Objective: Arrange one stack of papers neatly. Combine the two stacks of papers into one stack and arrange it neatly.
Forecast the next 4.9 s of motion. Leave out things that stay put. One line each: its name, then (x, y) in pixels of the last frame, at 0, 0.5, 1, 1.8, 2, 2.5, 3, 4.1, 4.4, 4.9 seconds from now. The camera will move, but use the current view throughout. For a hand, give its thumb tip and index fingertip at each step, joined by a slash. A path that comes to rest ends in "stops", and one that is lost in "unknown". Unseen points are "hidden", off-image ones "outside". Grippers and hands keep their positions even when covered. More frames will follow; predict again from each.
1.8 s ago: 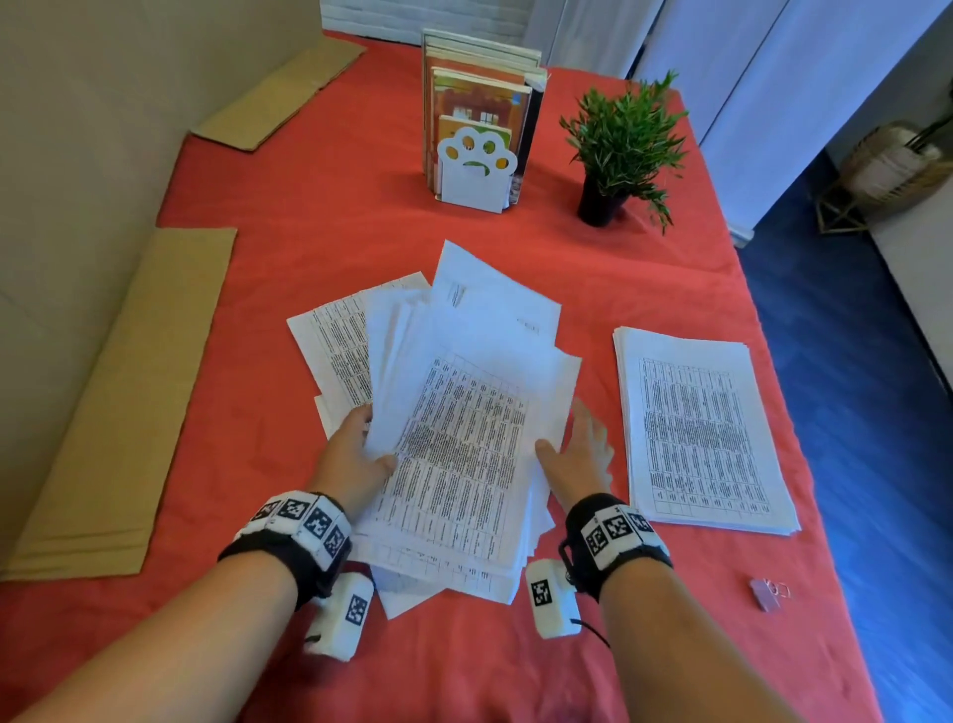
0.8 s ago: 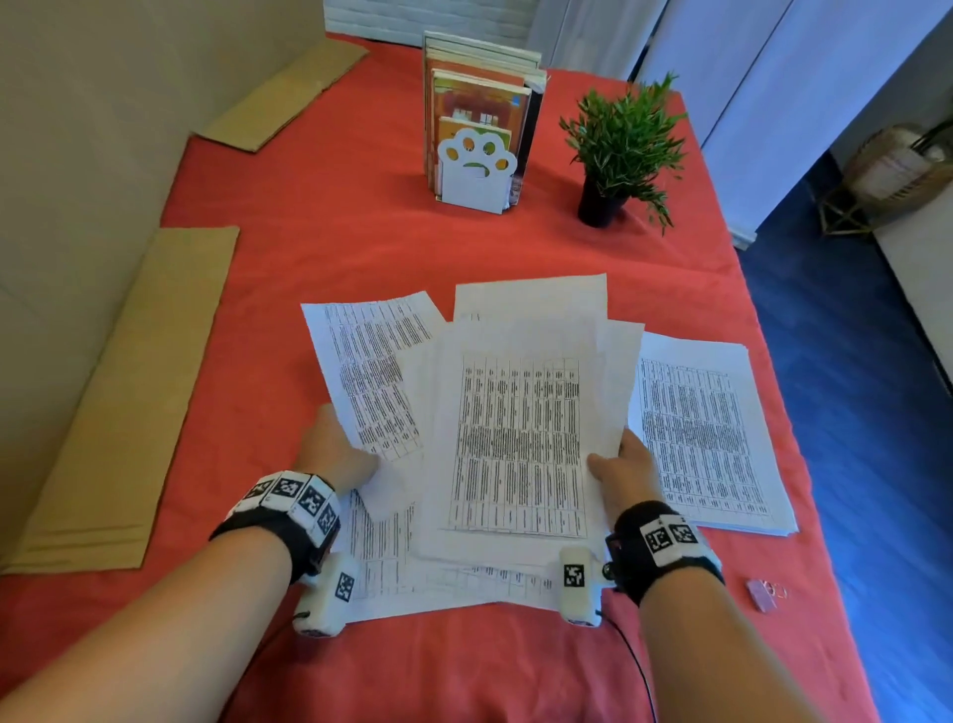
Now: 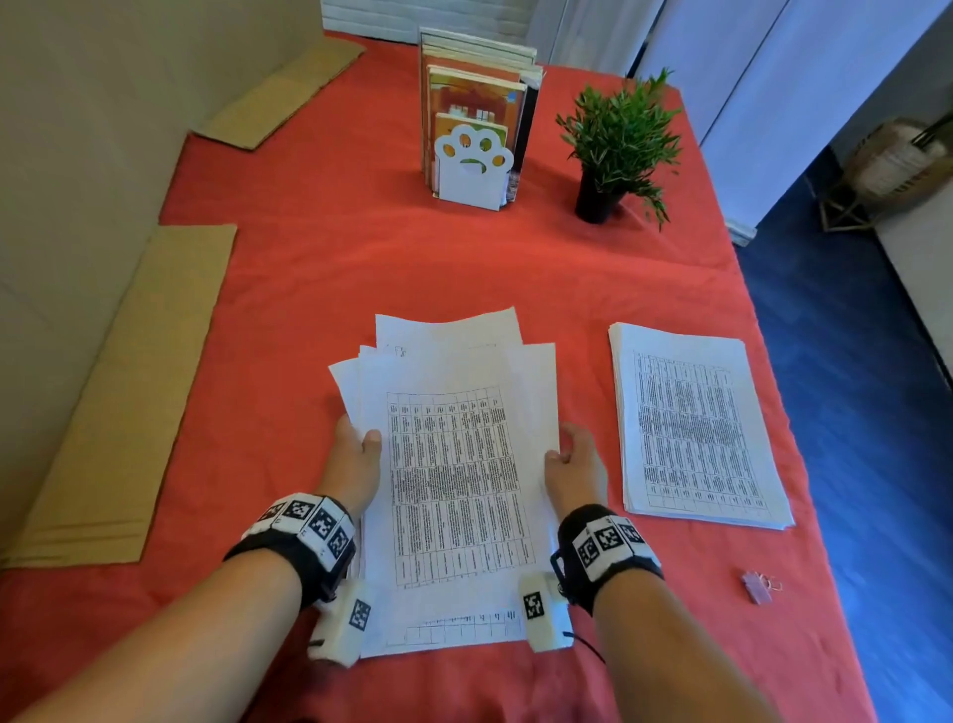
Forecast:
stack of printed papers: (454, 477) (456, 481) (457, 488) (461, 457) (473, 398) (497, 378) (476, 394) (492, 385) stops
left hand: (371, 429)/(365, 413) (366, 434)/(354, 399) (394, 461)/(363, 413) (409, 428)/(401, 389) (407, 373)/(388, 333) (432, 387)/(388, 339) (406, 418)/(380, 345) (433, 379)/(404, 341) (433, 389)/(415, 346) (433, 419)/(430, 381)
right hand: (558, 452)/(552, 434) (565, 455)/(556, 436) (549, 475)/(556, 435) (552, 486)/(552, 436) (545, 430)/(543, 386) (562, 450)/(586, 398) (534, 467)/(544, 410) (607, 382)/(660, 280) (594, 387)/(647, 283) (541, 415)/(562, 382)

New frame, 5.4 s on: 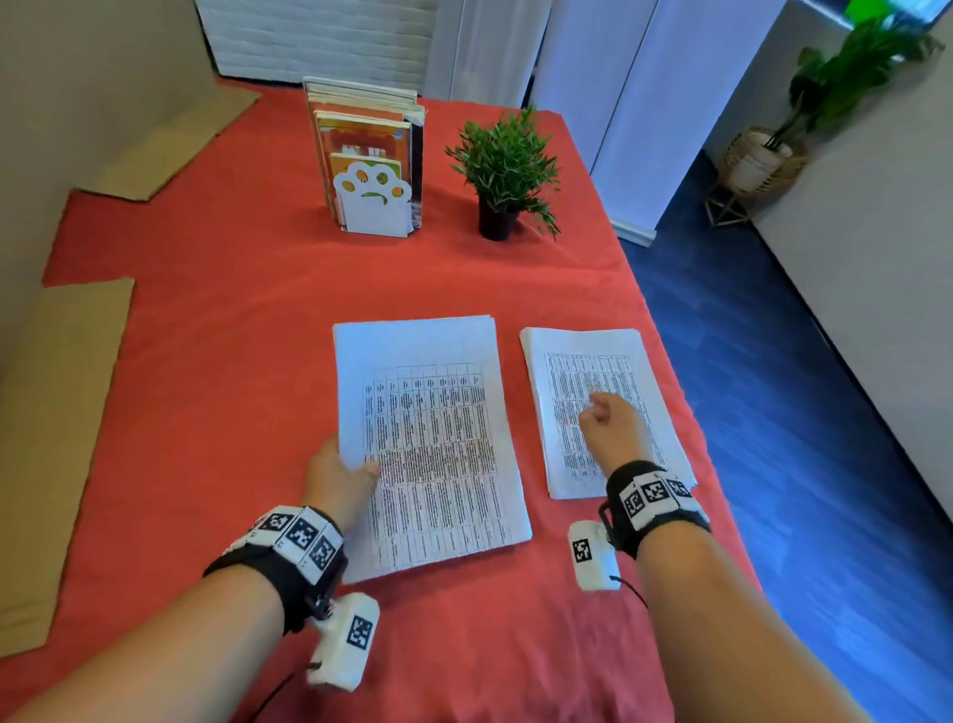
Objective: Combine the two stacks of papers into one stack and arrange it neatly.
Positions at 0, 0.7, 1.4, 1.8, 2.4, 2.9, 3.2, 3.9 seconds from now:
stack of printed papers: (429, 444) (435, 485) (431, 532) hidden hidden hidden hidden hidden
stack of printed papers: (599, 405) (608, 406) (480, 430) (444, 472) (450, 448) (430, 469) (421, 468) (446, 446)
left hand: (373, 462)/(365, 439) (385, 506)/(365, 488) (358, 459)/(352, 463) (371, 472)/(370, 456) (390, 465)/(368, 412) (399, 429)/(335, 393) (331, 385)/(328, 374) (385, 445)/(364, 409)
right hand: (586, 413)/(585, 398) (631, 460)/(674, 447) (549, 457)/(546, 446) (518, 497)/(530, 464) (517, 472)/(531, 432) (510, 471)/(518, 428) (510, 469)/(516, 431) (513, 452)/(534, 403)

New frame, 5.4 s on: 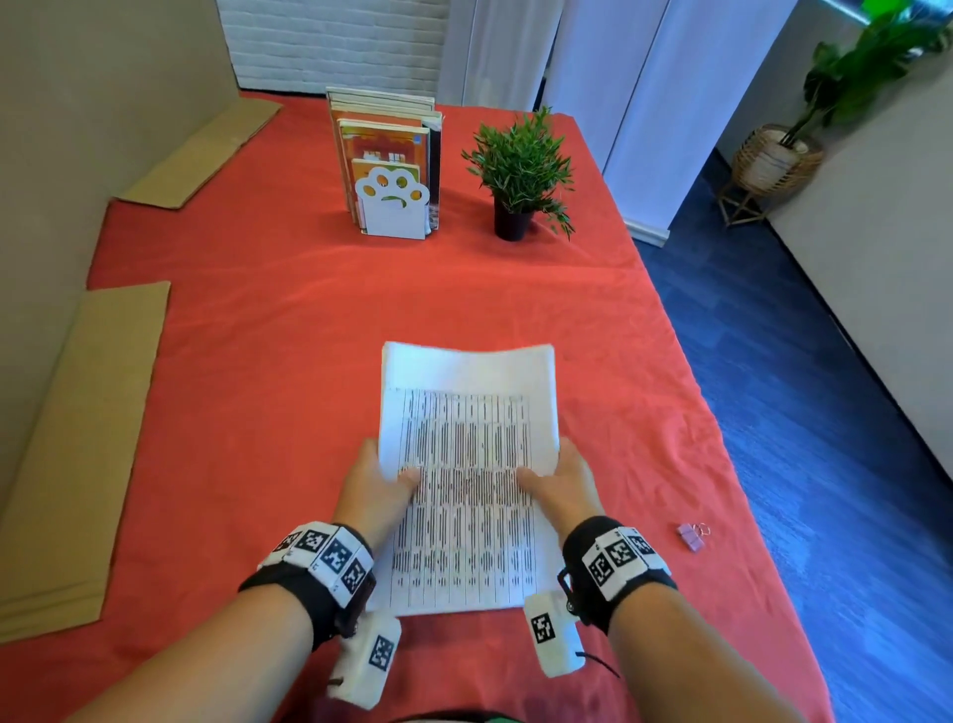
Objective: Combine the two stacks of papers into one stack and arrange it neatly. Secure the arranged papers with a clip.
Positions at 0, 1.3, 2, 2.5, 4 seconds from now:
stack of printed papers: (468, 477) (538, 585) (538, 602) (545, 604) (549, 598)
purple binder clip: (691, 535) (691, 535) (683, 534) (567, 473) (539, 471)
left hand: (414, 462)/(402, 445) (492, 465)/(499, 445) (481, 478)/(486, 480) (487, 483)/(493, 470) (495, 479)/(504, 474)
right hand: (520, 469)/(529, 442) (601, 551)/(589, 539) (693, 523)/(685, 537) (567, 463)/(559, 472) (555, 506)/(537, 486)

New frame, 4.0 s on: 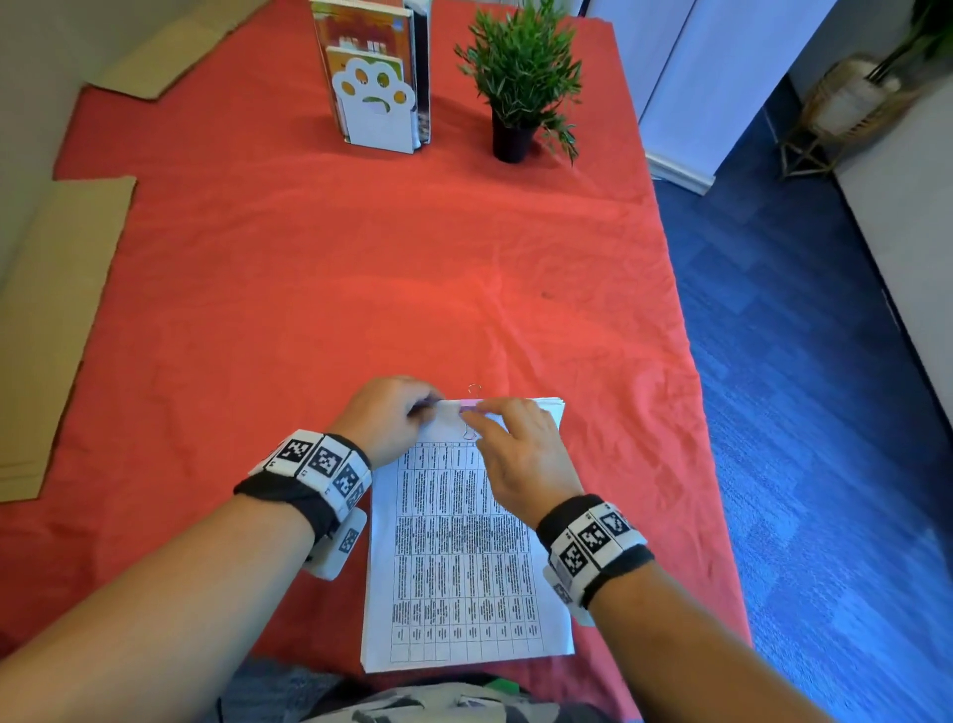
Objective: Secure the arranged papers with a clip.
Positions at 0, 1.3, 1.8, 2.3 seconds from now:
stack of printed papers: (465, 534) (487, 351) (433, 305) (437, 301)
purple binder clip: (469, 405) (496, 225) (413, 183) (403, 204)
left hand: (428, 410)/(440, 406) (420, 405)/(405, 386) (383, 372)/(371, 349) (383, 360)/(380, 344)
right hand: (487, 445)/(471, 422) (566, 379)/(557, 384) (474, 364)/(467, 355) (493, 368)/(492, 354)

